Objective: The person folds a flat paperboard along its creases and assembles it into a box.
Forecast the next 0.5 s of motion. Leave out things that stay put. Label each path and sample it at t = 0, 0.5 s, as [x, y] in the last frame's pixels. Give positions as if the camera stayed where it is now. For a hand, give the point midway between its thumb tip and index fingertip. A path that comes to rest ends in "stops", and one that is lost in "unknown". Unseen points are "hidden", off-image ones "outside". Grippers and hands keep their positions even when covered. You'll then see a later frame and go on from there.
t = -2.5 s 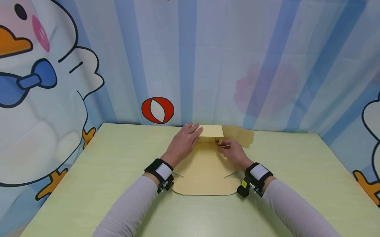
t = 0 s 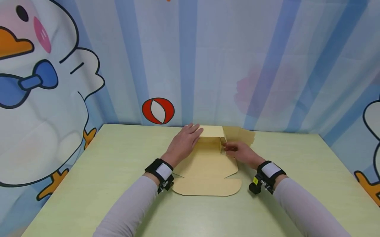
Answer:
right hand: [221, 147] [230, 139]

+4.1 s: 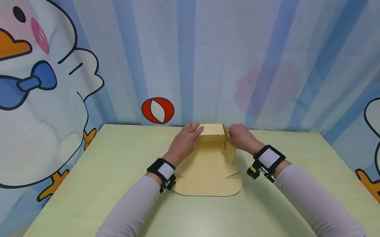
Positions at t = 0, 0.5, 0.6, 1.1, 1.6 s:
right hand: [228, 137] [225, 139] [225, 140] [221, 140] [220, 142]

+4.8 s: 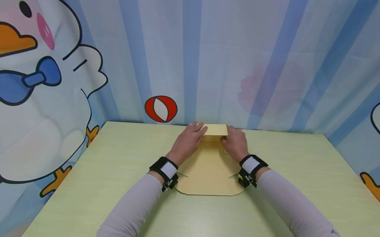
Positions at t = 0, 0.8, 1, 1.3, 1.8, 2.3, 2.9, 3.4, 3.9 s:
tan paperboard box: [210, 157] [210, 156] [210, 156] [211, 157] [210, 157] [211, 156] [208, 154] [204, 143] [202, 142]
right hand: [222, 134] [222, 133] [222, 134] [223, 139] [221, 138] [223, 142] [227, 138] [230, 134] [232, 123]

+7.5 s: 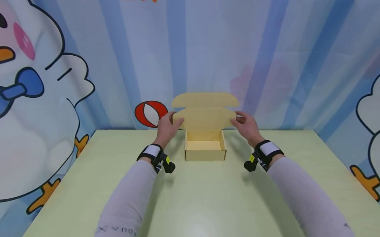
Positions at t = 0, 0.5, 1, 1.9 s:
left hand: [181, 116] [183, 119] [185, 119] [188, 125]
right hand: [230, 116] [230, 116] [228, 118] [223, 120]

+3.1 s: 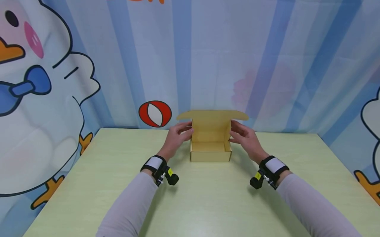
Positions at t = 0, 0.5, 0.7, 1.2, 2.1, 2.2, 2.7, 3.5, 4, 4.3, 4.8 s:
tan paperboard box: [211, 137] [211, 142] [211, 144] stops
left hand: [193, 125] [193, 130] [193, 133] [193, 140] [192, 146] [192, 146] [190, 146] [185, 142] [191, 137] stops
right hand: [227, 125] [226, 131] [225, 134] [227, 139] [226, 146] [227, 147] [230, 149] [237, 142] [228, 139] stops

